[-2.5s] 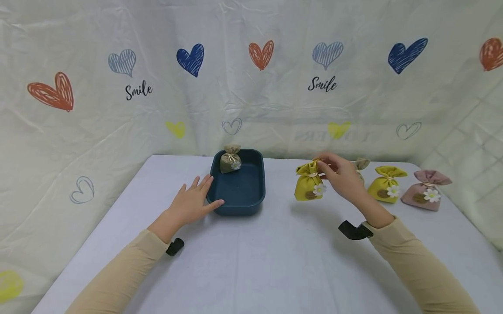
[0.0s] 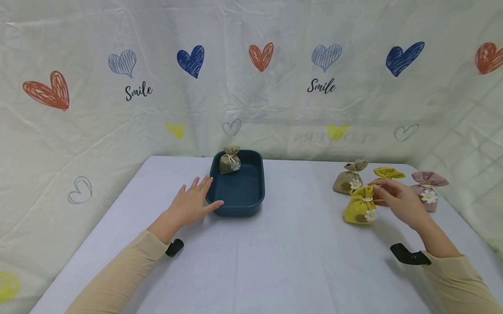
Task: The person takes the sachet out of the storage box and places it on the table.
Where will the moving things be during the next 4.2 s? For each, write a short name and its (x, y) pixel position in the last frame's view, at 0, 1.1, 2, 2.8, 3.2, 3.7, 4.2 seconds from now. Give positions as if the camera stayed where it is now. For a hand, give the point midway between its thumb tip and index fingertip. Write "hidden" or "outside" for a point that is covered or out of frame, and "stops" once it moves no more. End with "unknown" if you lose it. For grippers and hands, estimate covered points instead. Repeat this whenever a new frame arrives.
right hand: (378, 187) (379, 188) (380, 184) (373, 168) (353, 164) (329, 161) (310, 158)

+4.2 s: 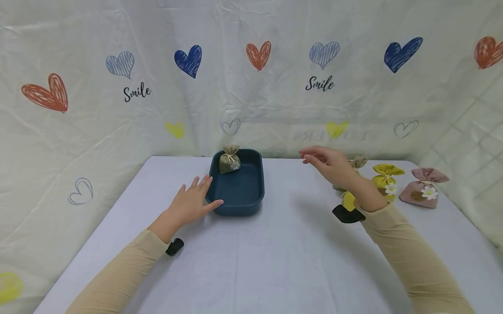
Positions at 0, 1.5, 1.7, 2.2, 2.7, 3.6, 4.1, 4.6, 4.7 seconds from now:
right hand: (309, 156) (270, 142) (268, 141) (257, 142) (249, 145) (243, 149) stops

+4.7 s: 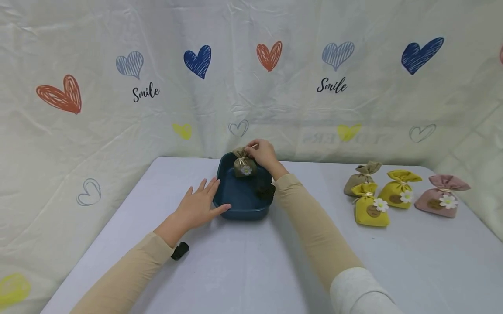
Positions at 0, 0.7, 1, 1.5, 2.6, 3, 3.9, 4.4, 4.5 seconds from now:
beige sachet with white flower: (244, 164) (246, 159) (248, 158) (254, 155) (287, 162) (296, 168) (319, 179) (335, 182) (342, 183)
right hand: (252, 149) (254, 141) (257, 139) (267, 136) (303, 142) (311, 148) (340, 157) (356, 161) (364, 162)

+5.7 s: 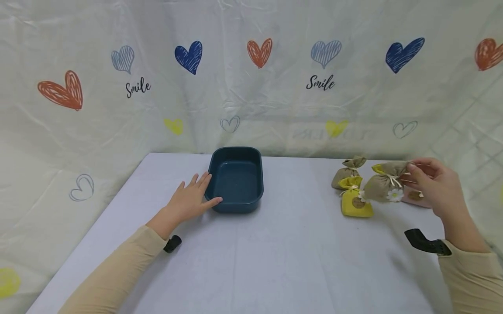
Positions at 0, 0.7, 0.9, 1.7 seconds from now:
beige sachet with white flower: (385, 185) (399, 195) (399, 202) (396, 207)
right hand: (415, 166) (425, 177) (424, 184) (421, 188)

